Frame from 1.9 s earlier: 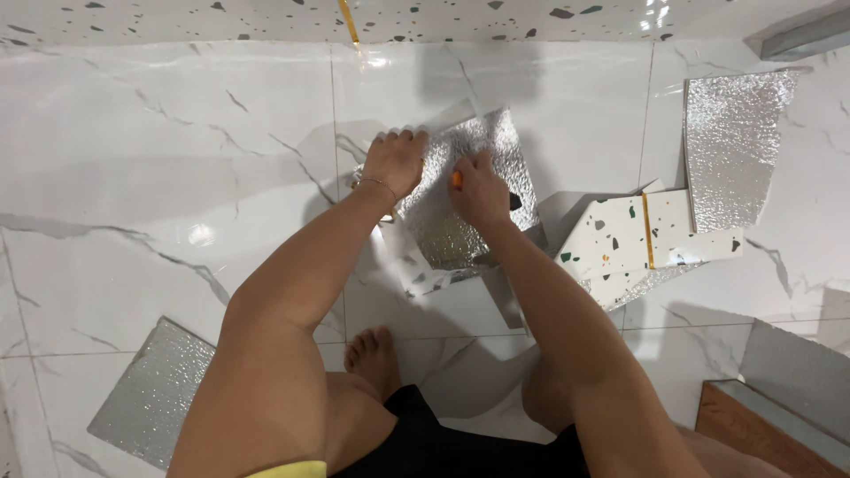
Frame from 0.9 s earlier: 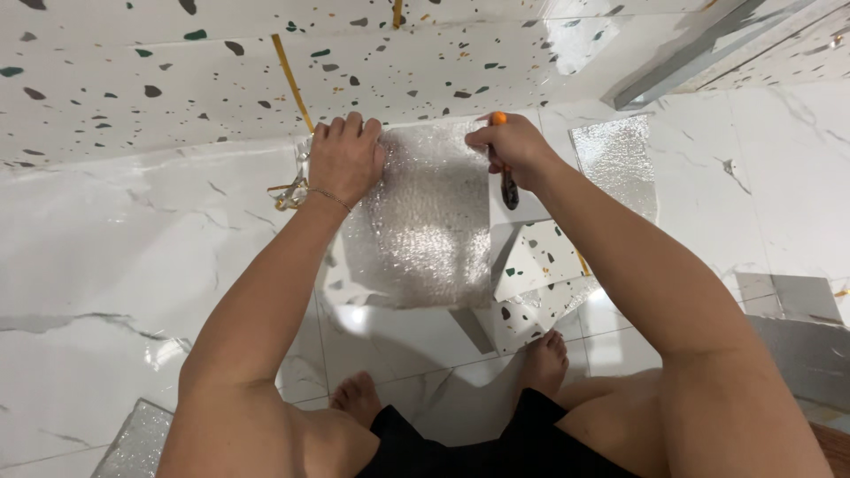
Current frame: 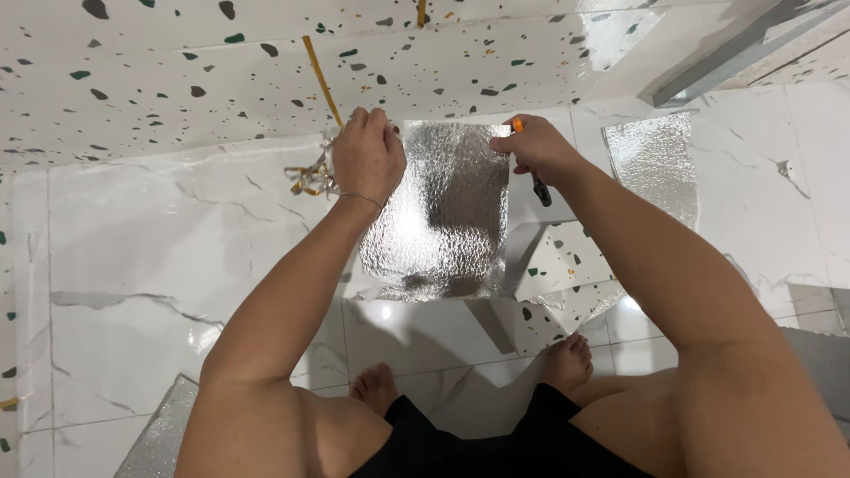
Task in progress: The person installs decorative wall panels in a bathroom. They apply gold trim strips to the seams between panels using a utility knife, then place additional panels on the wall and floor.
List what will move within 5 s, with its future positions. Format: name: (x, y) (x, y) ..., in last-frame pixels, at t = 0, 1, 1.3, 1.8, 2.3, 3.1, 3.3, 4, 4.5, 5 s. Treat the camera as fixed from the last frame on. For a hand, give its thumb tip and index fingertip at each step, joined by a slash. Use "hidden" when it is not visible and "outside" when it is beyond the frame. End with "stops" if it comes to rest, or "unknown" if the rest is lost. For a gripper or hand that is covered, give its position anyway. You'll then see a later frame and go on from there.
silver foil-backed wall panel: (433, 212) (416, 199) (411, 200) (409, 197) (407, 198) (411, 211) (411, 213) (400, 214) (402, 203) (397, 204)
orange and black utility knife: (533, 167) (523, 180) (518, 186) (519, 193) (514, 204) (516, 210) (516, 211) (456, 156) (478, 197) (470, 189)
tangle of gold trim strips: (312, 177) (313, 155) (305, 144) (305, 135) (311, 130) (310, 163) (311, 160) (356, 99) (400, 115) (404, 116)
left hand: (388, 130)/(385, 132) (371, 108)/(371, 120) (370, 107)/(370, 118) (370, 109)/(364, 123) (362, 106)/(359, 119) (375, 107)/(363, 118) (380, 122)/(368, 108) (405, 140)/(396, 108) (394, 123)/(365, 102) (377, 121)/(371, 107)
right hand: (493, 142)/(500, 140) (486, 154)/(495, 152) (483, 161)/(487, 162) (487, 160)/(490, 166) (482, 171)/(489, 176) (481, 181)/(486, 185) (480, 183)/(488, 190) (425, 163)/(431, 154) (444, 176)/(447, 181) (447, 182)/(446, 184)

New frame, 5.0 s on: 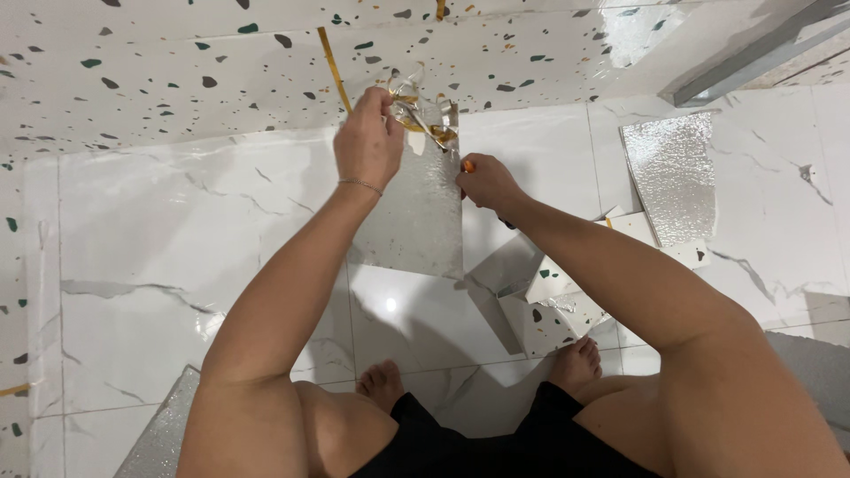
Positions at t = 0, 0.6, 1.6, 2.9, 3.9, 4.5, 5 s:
silver foil-backed wall panel: (409, 202) (420, 207) (422, 235) (441, 229) (433, 240) (432, 235) (423, 250)
orange and black utility knife: (483, 189) (481, 168) (477, 181) (496, 173) (492, 190) (515, 212) (497, 203)
tangle of gold trim strips: (420, 113) (429, 116) (435, 153) (435, 154) (423, 164) (426, 160) (404, 166)
left hand: (391, 117)/(386, 103) (393, 176)/(382, 187) (419, 136)/(406, 87) (407, 139)/(403, 146) (393, 138)/(390, 143) (410, 148)/(397, 151) (384, 114)/(371, 125)
right hand: (461, 180)/(459, 183) (473, 175)/(474, 177) (475, 192)/(469, 188) (494, 182)/(491, 188) (480, 198)/(482, 201) (484, 194)/(482, 196) (464, 203)/(465, 201)

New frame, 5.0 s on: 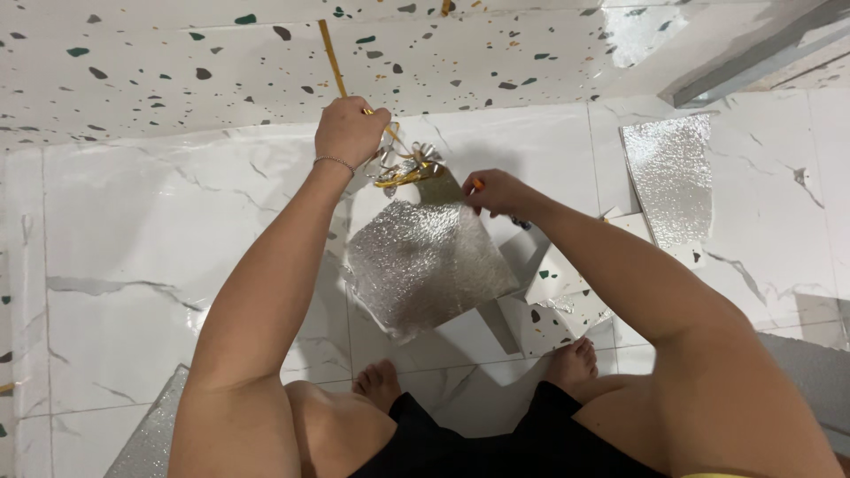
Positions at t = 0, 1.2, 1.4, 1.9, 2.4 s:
silver foil-backed wall panel: (422, 250) (397, 222) (400, 225) (398, 225) (406, 212)
orange and black utility knife: (498, 203) (457, 207) (455, 204) (473, 164) (493, 190)
tangle of gold trim strips: (405, 165) (414, 104) (409, 99) (410, 97) (423, 122)
left hand: (386, 111)/(372, 122) (433, 134)/(361, 81) (433, 137)/(364, 88) (435, 133)/(368, 87) (398, 102)/(329, 59)
right hand: (465, 202)/(465, 200) (426, 191)/(428, 193) (424, 194)/(428, 199) (435, 152)/(442, 151) (461, 165)/(468, 170)

